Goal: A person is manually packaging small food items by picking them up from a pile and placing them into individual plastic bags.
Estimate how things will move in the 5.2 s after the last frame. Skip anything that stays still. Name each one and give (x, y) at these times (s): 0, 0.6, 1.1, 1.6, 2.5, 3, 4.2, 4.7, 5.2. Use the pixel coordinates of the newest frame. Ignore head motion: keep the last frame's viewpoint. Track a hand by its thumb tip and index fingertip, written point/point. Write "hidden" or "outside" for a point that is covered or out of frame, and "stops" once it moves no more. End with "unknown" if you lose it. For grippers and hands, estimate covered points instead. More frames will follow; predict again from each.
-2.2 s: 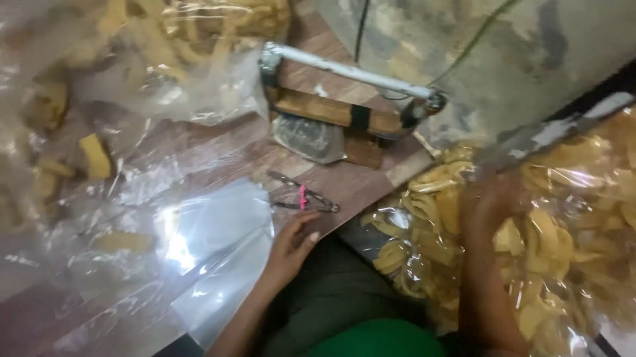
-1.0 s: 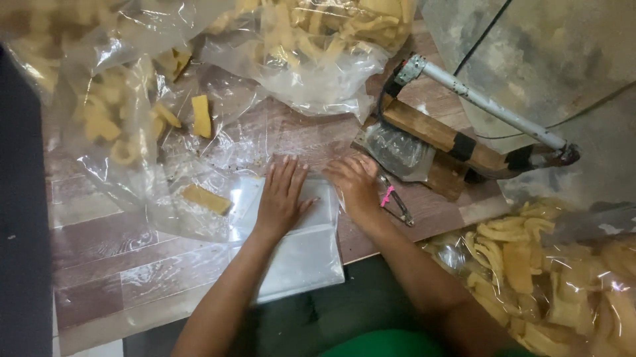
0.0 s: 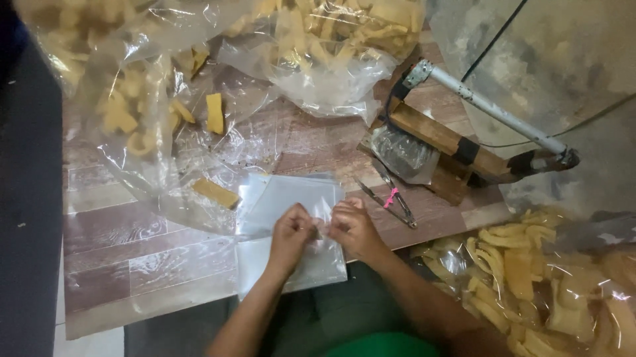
metal tongs with pink band: (389, 198) (379, 196) (251, 203) (315, 187) (257, 154) (267, 164) (303, 210) (262, 145) (188, 123)
small clear plastic bag: (318, 222) (276, 219) (167, 252) (202, 227) (223, 205) (217, 206) (215, 215) (174, 225) (192, 233)
flat yellow cracker strip: (216, 192) (216, 192) (212, 195) (268, 159) (242, 201) (243, 202) (247, 194) (225, 222) (245, 243)
rectangular yellow cracker: (215, 113) (215, 113) (215, 113) (215, 113) (215, 113) (232, 150) (263, 189) (206, 214) (225, 226)
small triangular cracker piece: (183, 110) (183, 110) (183, 110) (183, 110) (183, 110) (183, 110) (183, 110) (183, 110) (179, 130)
left hand: (316, 220)/(312, 225) (286, 231)/(290, 220) (188, 258)/(187, 242) (225, 220)/(224, 204) (232, 206)/(235, 193) (232, 205)/(236, 192) (265, 218)/(245, 188) (221, 220)/(175, 199) (229, 230)/(211, 204)
right hand: (320, 230)/(339, 234) (379, 211)/(391, 187) (282, 206)/(263, 189) (326, 199)/(322, 179) (278, 151)/(271, 141) (287, 177)/(287, 164) (338, 211)/(323, 200) (280, 164)/(271, 137) (215, 125)/(197, 116)

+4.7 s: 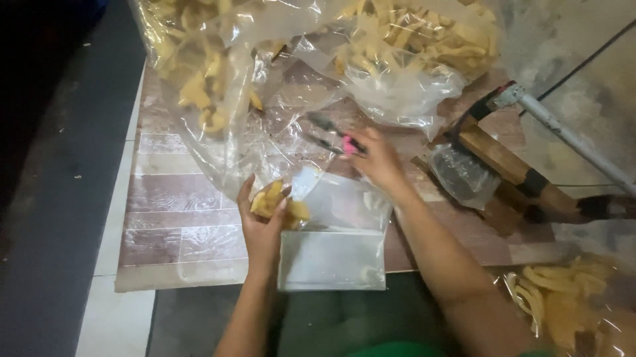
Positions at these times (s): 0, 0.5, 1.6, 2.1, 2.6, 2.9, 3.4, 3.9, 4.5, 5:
metal tongs with pink band: (343, 142) (269, 107) (325, 108) (357, 59) (346, 59) (347, 126) (428, 220) (417, 238) (429, 214) (470, 213)
small clear plastic bag: (279, 201) (293, 222) (304, 234) (297, 230) (296, 233) (294, 225) (322, 236) (353, 254) (358, 232) (403, 236)
flat yellow cracker strip: (290, 209) (304, 233) (314, 249) (307, 245) (306, 248) (304, 241) hidden hidden hidden hidden
rectangular yellow cracker: (268, 198) (281, 209) (297, 218) (287, 208) (286, 212) (286, 210) hidden hidden hidden hidden
small triangular cracker piece: (255, 100) (254, 114) (276, 126) stops
wide yellow cracker strip: hidden hidden hidden hidden (331, 51) (307, 104) (363, 227) (359, 247) (356, 202) (404, 224)
large clear bag of crackers: (412, 56) (412, 56) (412, 56) (417, 43) (411, 46) (416, 63) stops
left hand: (287, 206)/(248, 178) (293, 217)/(273, 190) (305, 225)/(297, 201) (297, 222)/(290, 199) (296, 225)/(288, 202) (301, 222)/(288, 194) (318, 255)/(323, 214) (353, 276)/(360, 236) (370, 224)/(361, 195) (410, 253)/(399, 205)
right hand: (347, 163)/(344, 135) (286, 115)/(272, 104) (338, 120)/(334, 104) (360, 74)/(366, 76) (364, 70)/(358, 88) (360, 146)/(356, 129) (439, 226)/(423, 215) (424, 242)/(408, 233) (419, 228)/(427, 199) (422, 208)/(424, 206)

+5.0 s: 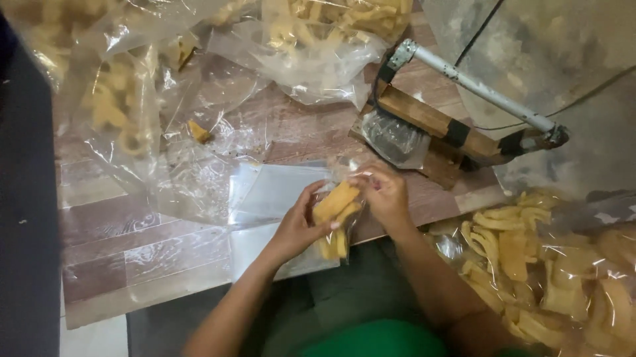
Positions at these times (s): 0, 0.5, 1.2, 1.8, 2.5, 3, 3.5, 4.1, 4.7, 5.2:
small clear plastic bag: (336, 213) (345, 223) (372, 203) (389, 188) (428, 142) (433, 136) (410, 173) (390, 220) (425, 221) outside
wide yellow cracker strip: (335, 201) (346, 209) (370, 202) (381, 198) (418, 146) (424, 140) hidden hidden hidden hidden
left hand: (343, 229)/(329, 183) (362, 228)/(355, 185) (369, 182)/(376, 169) (375, 165)/(386, 157) (439, 88)/(436, 89) (444, 80)/(441, 80) (407, 157)/(408, 153) (422, 239)/(402, 201) (435, 244)/(408, 182) (471, 256)/(464, 213)
right hand: (348, 182)/(351, 179) (346, 195)/(347, 192) (393, 176)/(387, 175) (430, 164)/(427, 155) (491, 117)/(486, 119) (496, 112)/(490, 114) (430, 146)/(418, 155) (400, 231)/(408, 198) (431, 230)/(457, 207) (571, 247)/(618, 232)

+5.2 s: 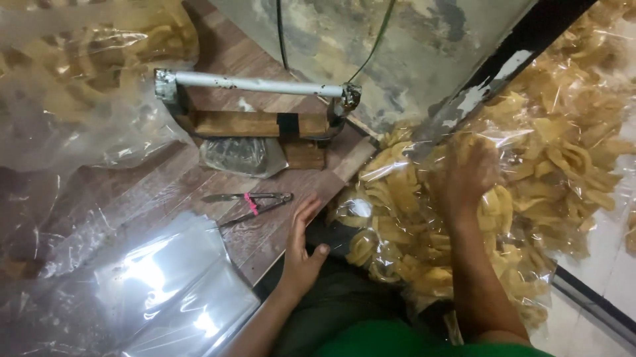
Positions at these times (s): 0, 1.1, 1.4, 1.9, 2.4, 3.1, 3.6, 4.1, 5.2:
metal tongs with pink band: (249, 204) (249, 204) (249, 204) (249, 204) (249, 204) (249, 204) (249, 204) (249, 204) (100, 105)
small clear plastic bag: (164, 263) (164, 263) (166, 262) (162, 265) (133, 271) (123, 309) (134, 355) (121, 341) (90, 294)
large clear bag of crackers: (99, 74) (99, 74) (99, 74) (99, 74) (99, 74) (99, 74) (99, 74) (99, 74) (74, 61)
left hand: (331, 248)/(320, 202) (136, 296)/(128, 282) (147, 265)/(138, 251) (160, 244)/(157, 243) (124, 270)/(121, 264) (142, 300)/(137, 305) (180, 303)/(168, 311) (144, 313)/(146, 297) (161, 282)/(159, 273)
right hand: (429, 166)/(449, 138) (188, 217)/(195, 221) (192, 226)/(190, 223) (184, 231)/(188, 227) (182, 202)/(180, 200) (169, 291)/(172, 267) (174, 343)/(187, 314) (213, 267)/(189, 230) (77, 51)/(87, 73)

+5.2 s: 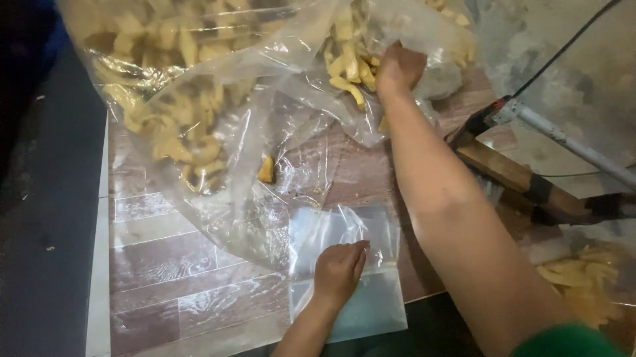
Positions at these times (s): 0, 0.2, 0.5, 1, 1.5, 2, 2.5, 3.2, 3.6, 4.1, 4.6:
metal tongs with pink band: (376, 84) (367, 69) (370, 78) (347, 99) (391, 121) (332, 136) (374, 78) (373, 95) (358, 102) (356, 88) (329, 107)
large clear bag of crackers: (397, 52) (394, 54) (394, 56) (390, 59) (392, 62) (393, 67) (390, 61) (388, 63) (387, 61) (388, 59) (390, 64)
right hand: (402, 45)/(390, 63) (372, 78)/(369, 82) (375, 80)/(389, 66) (357, 105)/(359, 104) (402, 134)/(402, 126) (335, 146)/(336, 137) (391, 75)/(390, 82) (385, 108)/(384, 99) (366, 110)/(364, 103) (364, 97)/(361, 88) (338, 118)/(338, 98)

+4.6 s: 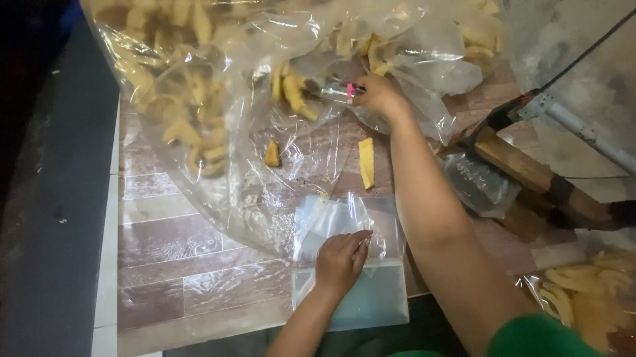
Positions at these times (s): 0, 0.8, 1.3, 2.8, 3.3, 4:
metal tongs with pink band: (343, 92) (404, 198) (434, 254) (423, 243) (441, 248) (418, 258)
small clear plastic bag: (359, 222) (361, 236) (354, 242) (350, 238) (367, 248) (370, 244)
thin curved yellow cracker strip: (367, 163) (383, 177) (399, 259) (369, 264) (402, 280) hidden
yellow cracker strip: hidden (298, 143) (298, 143) (367, 228) (377, 256) (375, 255)
yellow cracker strip: (295, 96) (288, 117) stops
large clear bag of crackers: (409, 50) (440, 76) stops
left hand: (367, 243)/(369, 233) (356, 237)/(358, 226) (340, 225)/(344, 216) (328, 229)/(330, 217) (364, 252)/(367, 228) (369, 245)/(367, 218)
right hand: (351, 104)/(353, 84) (412, 216)/(413, 194) (447, 271)/(435, 246) (435, 256)/(425, 239) (469, 273)/(453, 250) (446, 261)/(434, 250)

